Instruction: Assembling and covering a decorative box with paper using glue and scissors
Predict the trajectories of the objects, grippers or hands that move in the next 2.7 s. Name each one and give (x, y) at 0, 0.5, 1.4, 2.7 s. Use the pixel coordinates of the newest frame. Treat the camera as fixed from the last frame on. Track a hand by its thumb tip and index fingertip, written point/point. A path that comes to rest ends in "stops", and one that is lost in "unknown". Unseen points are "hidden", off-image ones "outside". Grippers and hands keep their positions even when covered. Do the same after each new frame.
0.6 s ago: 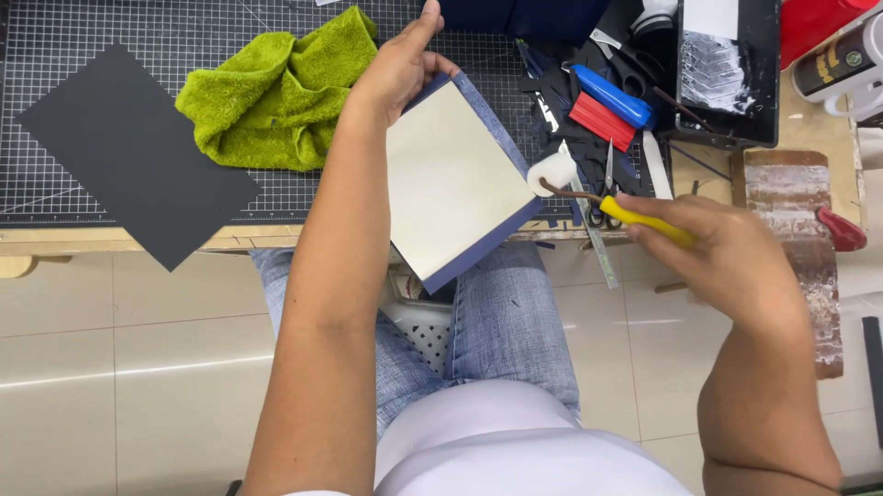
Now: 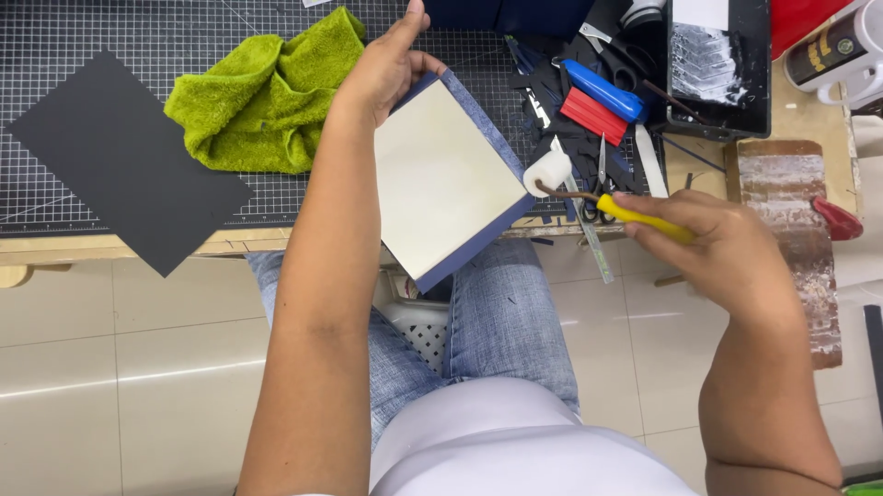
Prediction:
cream box with blue paper edges: (440, 179) (439, 177) (427, 170) (372, 165)
glue roller with yellow handle: (607, 204) (608, 190) (727, 96) (728, 90)
left hand: (415, 3)/(431, 18) (417, 4)/(431, 17) (421, 266)/(471, 190) (451, 195)/(435, 146)
right hand: (636, 231)/(623, 194) (633, 219)/(625, 181) (714, 106)/(739, 85) (614, 160)/(622, 153)

